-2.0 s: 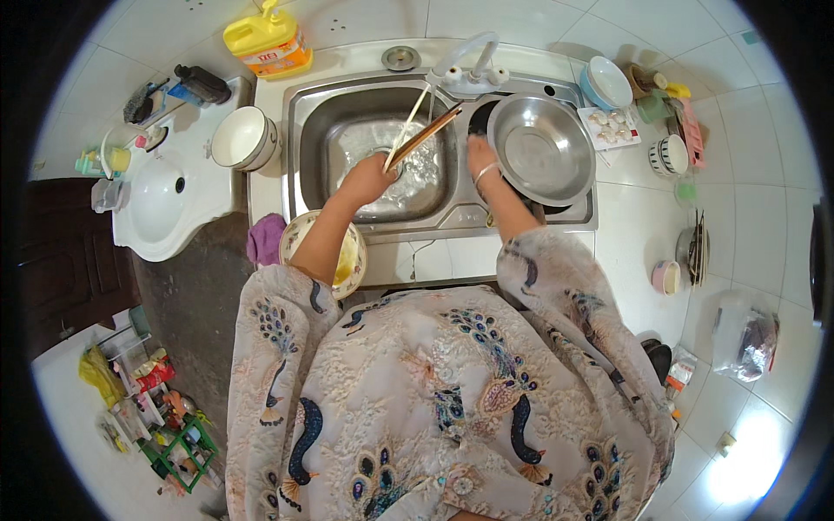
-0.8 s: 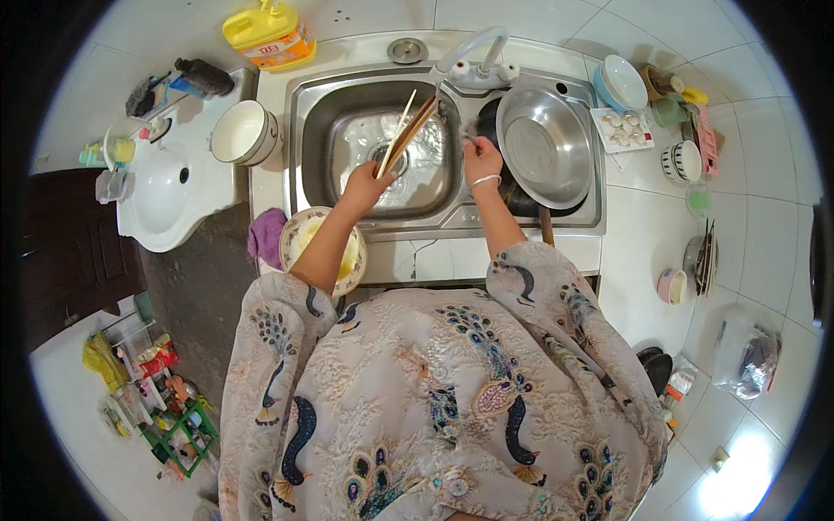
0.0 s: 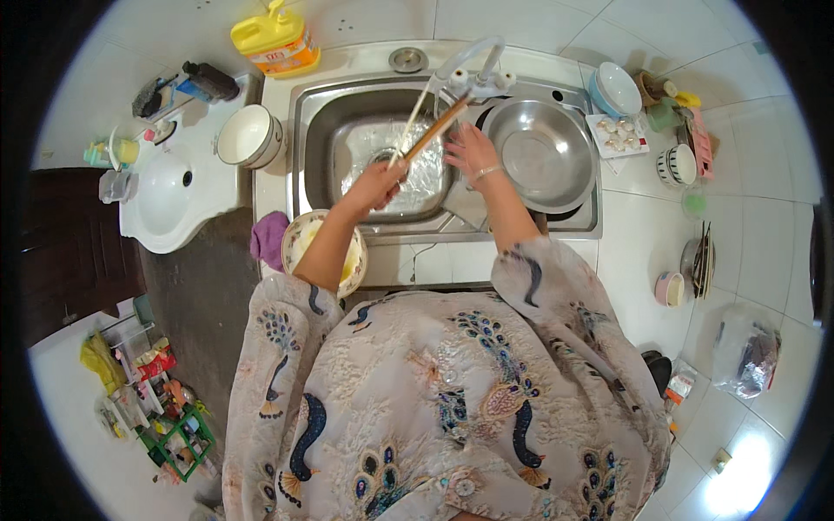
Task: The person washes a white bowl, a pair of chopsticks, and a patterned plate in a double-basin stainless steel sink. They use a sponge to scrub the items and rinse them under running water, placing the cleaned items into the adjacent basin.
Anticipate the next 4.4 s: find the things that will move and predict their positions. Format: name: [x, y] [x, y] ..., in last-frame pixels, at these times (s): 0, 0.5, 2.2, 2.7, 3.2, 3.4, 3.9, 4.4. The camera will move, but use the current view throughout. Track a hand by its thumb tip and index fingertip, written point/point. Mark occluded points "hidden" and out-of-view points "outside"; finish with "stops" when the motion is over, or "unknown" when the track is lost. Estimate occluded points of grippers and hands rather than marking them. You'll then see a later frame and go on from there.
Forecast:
bundle of chopsticks: [429, 133] [418, 143] [421, 132] [423, 129] [424, 130] [429, 140] [393, 137] [405, 143]
left hand: [404, 164]/[398, 184] [390, 160]/[402, 170] [381, 152]/[395, 162] [410, 164]/[404, 161] [411, 166]/[405, 163] [418, 168]/[414, 166] [340, 136]/[358, 143] [355, 146]/[360, 165]
right hand: [472, 124]/[463, 127] [452, 83]/[447, 79] [434, 91]/[429, 103] [454, 77]/[452, 75] [446, 89]/[450, 87] [437, 107]/[449, 112] [438, 95]/[444, 105] [443, 103]/[447, 121]

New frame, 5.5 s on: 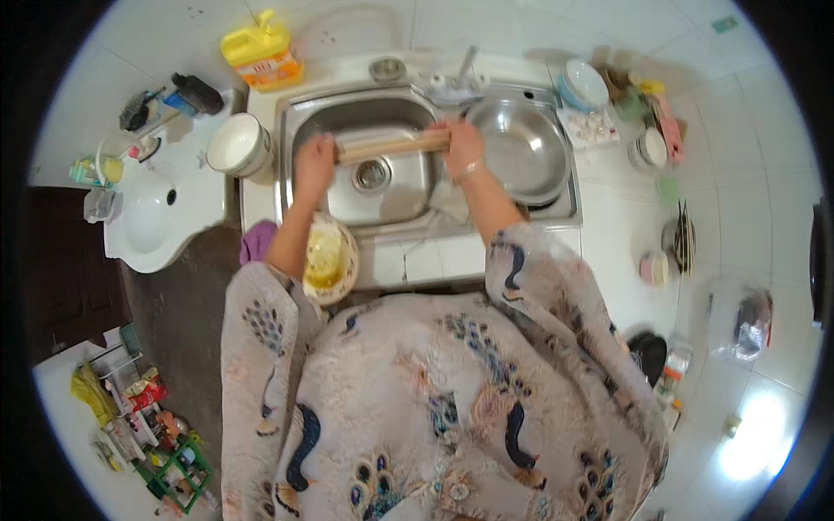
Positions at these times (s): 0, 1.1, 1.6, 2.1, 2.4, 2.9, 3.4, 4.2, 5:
bundle of chopsticks: [391, 146] [397, 137] [387, 167] [401, 166] [407, 171] [433, 171] [441, 173] [643, 213] [697, 238]
left hand: [329, 134]/[333, 142] [330, 133]/[334, 136] [333, 139]/[339, 148] [345, 153]/[347, 161] [358, 156]/[363, 171] [368, 161]/[378, 167] [366, 171]/[371, 185] [546, 188]/[545, 196] [570, 187]/[567, 185]
right hand: [451, 120]/[442, 119] [461, 120]/[455, 117] [454, 125]/[446, 123] [469, 135]/[467, 127] [473, 132]/[469, 128] [478, 131]/[464, 137] [452, 126]/[444, 132] [579, 174]/[570, 174] [686, 245]/[688, 242]

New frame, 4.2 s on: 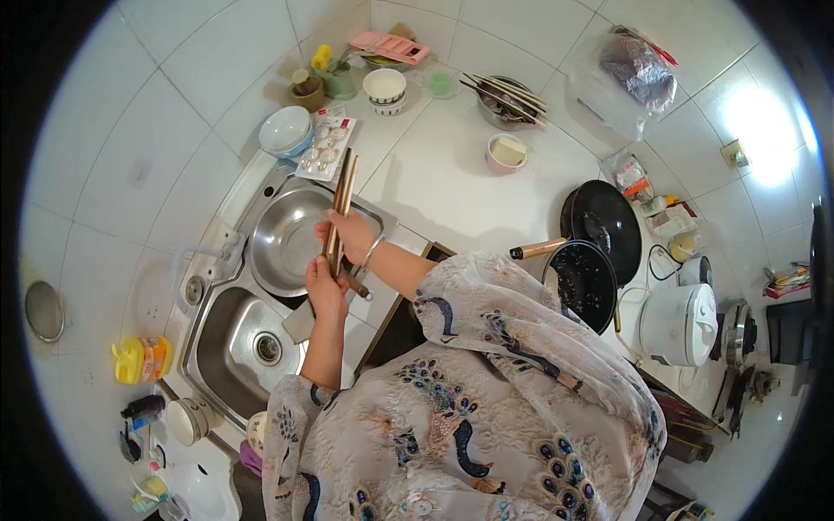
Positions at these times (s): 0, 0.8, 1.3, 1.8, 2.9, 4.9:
bundle of chopsticks: [340, 212] [502, 91] [502, 94] stops
left hand: [318, 256]/[327, 259] [339, 224]/[341, 221] [338, 224]/[339, 220] [278, 267]/[269, 257] [272, 429]/[259, 425] unknown
right hand: [328, 213]/[326, 218] [512, 98]/[511, 93] [511, 107]/[511, 102] [514, 107]/[516, 96] [269, 331]/[262, 327] [277, 409]/[254, 398]

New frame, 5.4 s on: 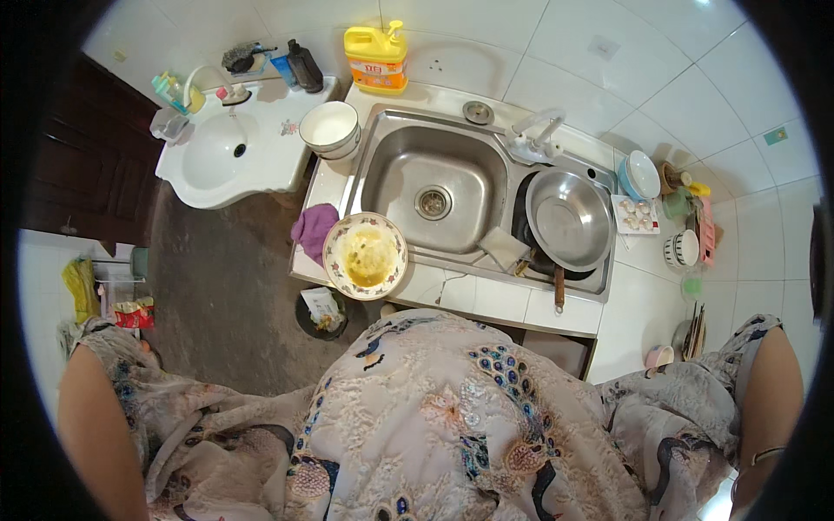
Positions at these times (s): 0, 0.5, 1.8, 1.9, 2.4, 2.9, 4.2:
floral patterned plate: [365, 255] [365, 255] [365, 255] [365, 255] [365, 264] [362, 269] [468, 177]
right hand: [636, 317]/[628, 249] [750, 367]/[787, 262] [710, 449]/[789, 372] [609, 314]/[596, 240] [482, 237]/[467, 238] [513, 165]/[508, 166] [527, 161]/[529, 155]

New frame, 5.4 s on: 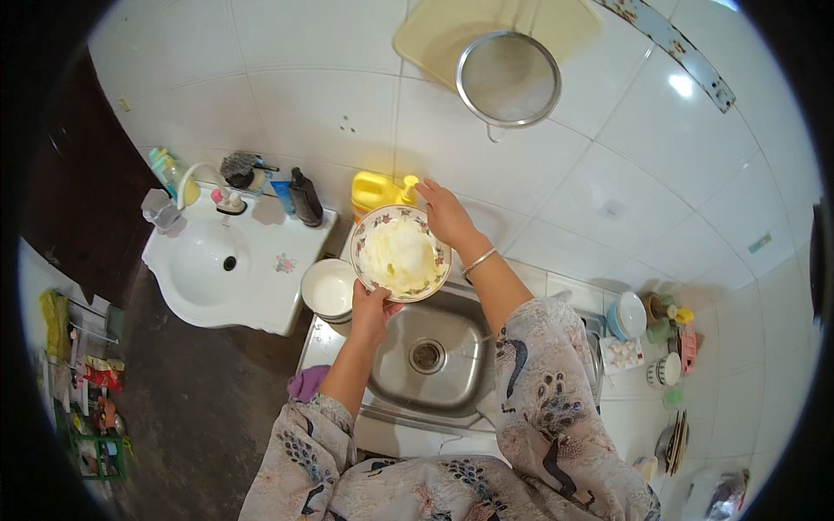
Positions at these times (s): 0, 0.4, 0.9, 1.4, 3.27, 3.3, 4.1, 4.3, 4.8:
gray scouring sponge: [487, 406] [487, 406] [486, 406] [481, 399] [416, 371] [415, 370] [426, 351] [418, 343] [409, 350]
floral patterned plate: [401, 253] [392, 245] [424, 308] [458, 341] [433, 355] [434, 354] [444, 375] [444, 375] [442, 361]
left hand: [386, 291]/[376, 274] [376, 281]/[367, 266] [403, 335]/[398, 316] [432, 358]/[432, 343] [399, 362]/[413, 357] [397, 360]/[412, 356] [406, 369]/[419, 366] [404, 371]/[416, 368] [403, 363]/[411, 357]
right hand: [429, 205]/[420, 191] [421, 209]/[409, 189] [495, 403]/[490, 388] [497, 410]/[493, 404] [425, 400]/[419, 391] [428, 402]/[422, 394] [434, 376]/[430, 366] [425, 367]/[423, 350] [423, 369]/[417, 355]

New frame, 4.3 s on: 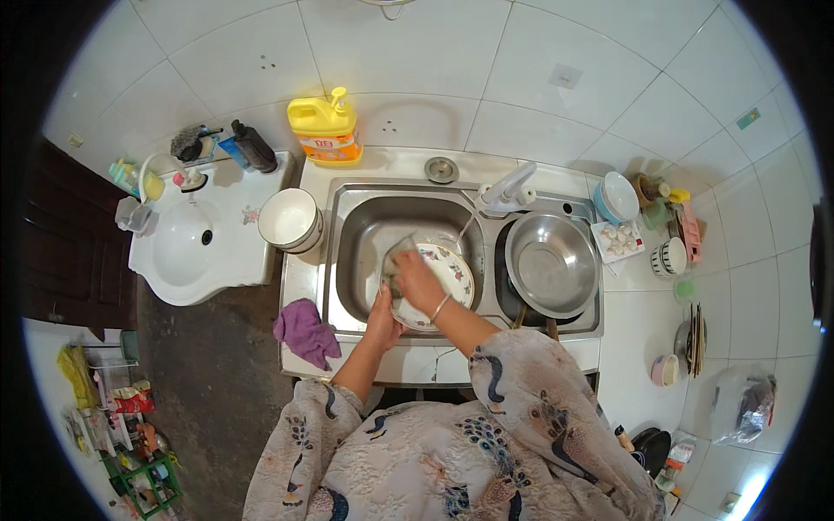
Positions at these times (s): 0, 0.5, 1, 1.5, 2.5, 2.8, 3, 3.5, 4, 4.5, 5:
gray scouring sponge: [397, 257] [388, 265] [434, 258] [419, 291] [429, 290] [399, 283] [436, 287] [429, 279] [421, 286] [413, 290] [406, 295]
floral patterned plate: [430, 285] [423, 270] [416, 269] [417, 267] [409, 270] [418, 256] [409, 267] [402, 261] [399, 262] [397, 260] [411, 266]
left hand: [384, 286]/[398, 282] [379, 277]/[390, 270] [377, 266]/[387, 262] [377, 256]/[393, 258] [378, 272]/[385, 269] [383, 265]/[390, 262] [375, 267]/[381, 264] [371, 267]/[386, 261] [368, 263]/[383, 262] [369, 269]/[379, 264] [386, 278]/[388, 270]
right hand: [405, 278]/[399, 261] [402, 280]/[392, 266] [440, 278]/[434, 266] [431, 312]/[423, 299] [438, 307]/[428, 302] [411, 302]/[400, 295] [442, 303]/[433, 298] [442, 294]/[435, 289] [431, 299]/[425, 296] [424, 304]/[416, 299] [426, 310]/[417, 304]

